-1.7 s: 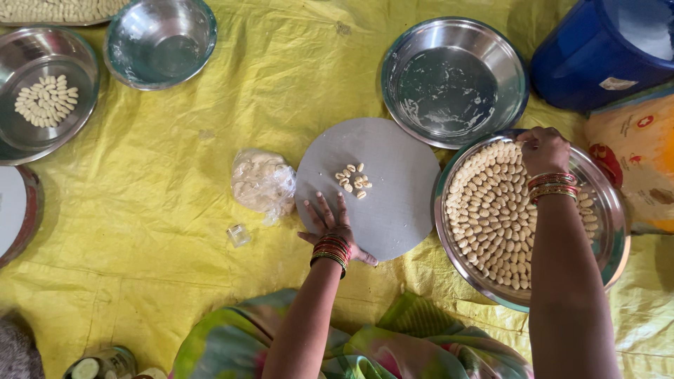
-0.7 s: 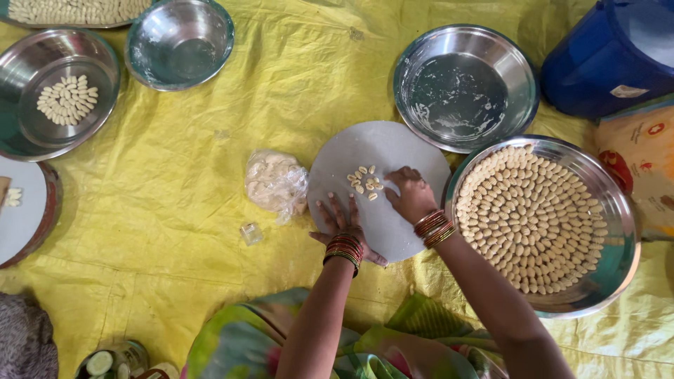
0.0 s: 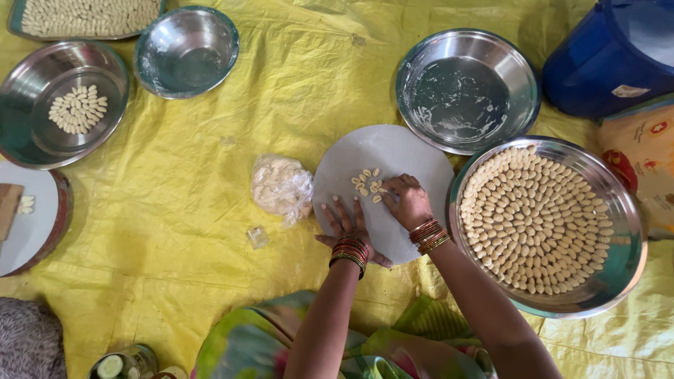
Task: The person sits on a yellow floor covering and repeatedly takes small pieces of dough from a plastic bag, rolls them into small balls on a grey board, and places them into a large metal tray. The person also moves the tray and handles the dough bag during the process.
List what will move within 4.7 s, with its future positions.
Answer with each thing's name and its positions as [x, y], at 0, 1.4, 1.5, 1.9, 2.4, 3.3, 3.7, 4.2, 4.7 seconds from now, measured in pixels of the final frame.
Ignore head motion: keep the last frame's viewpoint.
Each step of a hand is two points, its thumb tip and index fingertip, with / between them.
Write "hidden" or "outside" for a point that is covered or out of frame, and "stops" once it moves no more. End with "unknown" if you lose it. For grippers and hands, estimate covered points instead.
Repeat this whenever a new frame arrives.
small oval dough piece: [377, 198] [377, 198] [377, 198] [377, 198] [377, 198] [377, 198] [377, 199] [374, 203] [484, 171]
right hand: [384, 195]/[386, 186] [550, 157]/[551, 154] [551, 156]/[551, 152] [552, 156]/[548, 154] [548, 162]/[550, 155] [402, 200]/[404, 191] [379, 204]/[381, 195] [377, 210]/[377, 199] [527, 163]/[499, 155]

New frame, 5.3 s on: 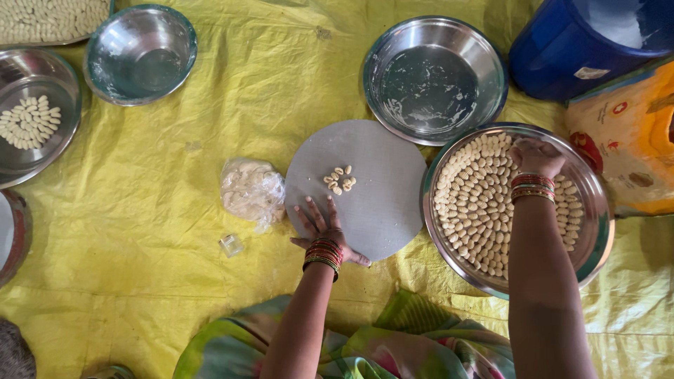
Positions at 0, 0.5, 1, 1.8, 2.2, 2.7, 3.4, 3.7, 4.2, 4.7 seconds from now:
small oval dough piece: [347, 187] [347, 187] [347, 187] [347, 187] [348, 187] [406, 170] hidden hidden hidden hidden
right hand: [529, 131]/[531, 135] [556, 145]/[541, 144] [522, 138]/[524, 139] [352, 189]/[348, 174] [352, 191]/[351, 179] [406, 173]/[410, 168] [528, 143]/[531, 145] [535, 141]/[531, 153] [533, 134]/[529, 133] [360, 178]/[352, 160]

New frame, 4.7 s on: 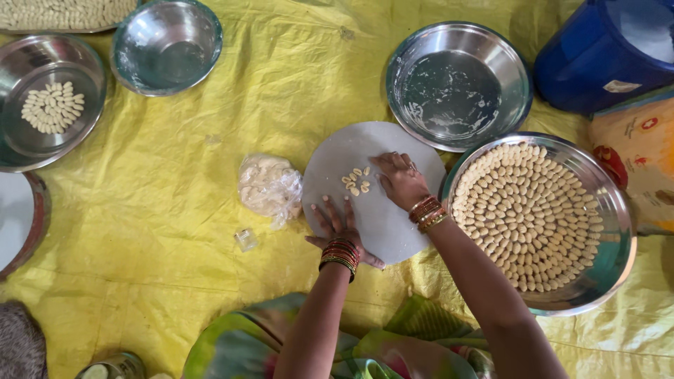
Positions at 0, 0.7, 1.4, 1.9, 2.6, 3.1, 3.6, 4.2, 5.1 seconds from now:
small oval dough piece: [366, 171] [429, 159] [560, 156] hidden hidden hidden hidden hidden hidden
small oval dough piece: [357, 172] [357, 172] [357, 172] [357, 172] [357, 172] [359, 176] [443, 150] [569, 162] hidden
right hand: [380, 178]/[373, 160] [431, 164]/[431, 155] [566, 155]/[566, 151] [566, 152]/[564, 151] [437, 172]/[433, 162] [364, 182]/[361, 172] [459, 143]/[447, 143] [584, 153]/[584, 155] [582, 156]/[585, 156]

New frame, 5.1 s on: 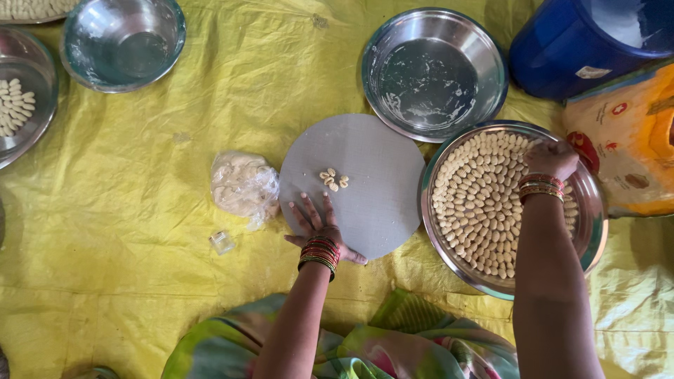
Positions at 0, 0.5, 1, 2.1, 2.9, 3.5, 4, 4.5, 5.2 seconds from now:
small oval dough piece: [343, 184] [343, 184] [343, 184] [343, 186] [369, 198] stops
small oval dough piece: [344, 179] [344, 179] [344, 179] [349, 186] [372, 193] [459, 164] hidden hidden hidden
right hand: [545, 143]/[548, 143] [552, 142]/[548, 143] [398, 158]/[396, 147] [350, 191]/[350, 182] [374, 198]/[374, 194] [466, 165]/[465, 161] [543, 149]/[545, 143] [540, 147]/[543, 144] [415, 173]/[410, 170]

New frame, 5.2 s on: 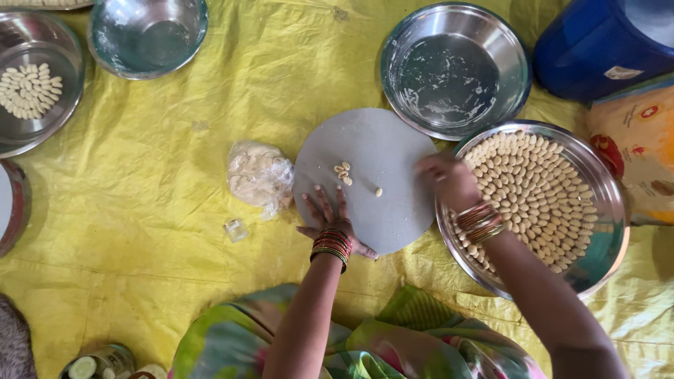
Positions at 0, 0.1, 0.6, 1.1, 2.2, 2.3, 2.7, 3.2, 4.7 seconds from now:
small oval dough piece: [378, 192] [378, 192] [377, 194] [434, 170] hidden hidden hidden hidden hidden
small oval dough piece: [345, 165] [345, 165] [345, 165] [345, 165] [345, 165] [345, 165] [345, 165] [345, 165] [563, 159]
right hand: [427, 169]/[423, 166] [389, 189]/[390, 183] [380, 197]/[376, 190] [438, 174]/[440, 166] [569, 151]/[569, 147] [570, 151]/[571, 148] [568, 137]/[565, 133] [353, 174]/[343, 158] [569, 159]/[570, 157]

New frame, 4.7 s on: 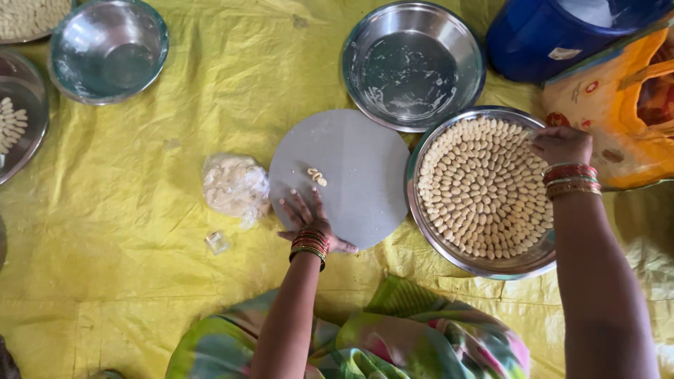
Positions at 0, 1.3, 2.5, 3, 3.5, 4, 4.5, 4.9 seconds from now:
small oval dough piece: [312, 172] [312, 172] [314, 163] [450, 134] hidden hidden hidden hidden
right hand: [535, 137]/[536, 136] [542, 137]/[543, 132] [313, 168]/[314, 164] [450, 138]/[449, 129] [546, 143]/[541, 136] [549, 137]/[539, 133] [556, 136]/[550, 132] [467, 137]/[461, 130]

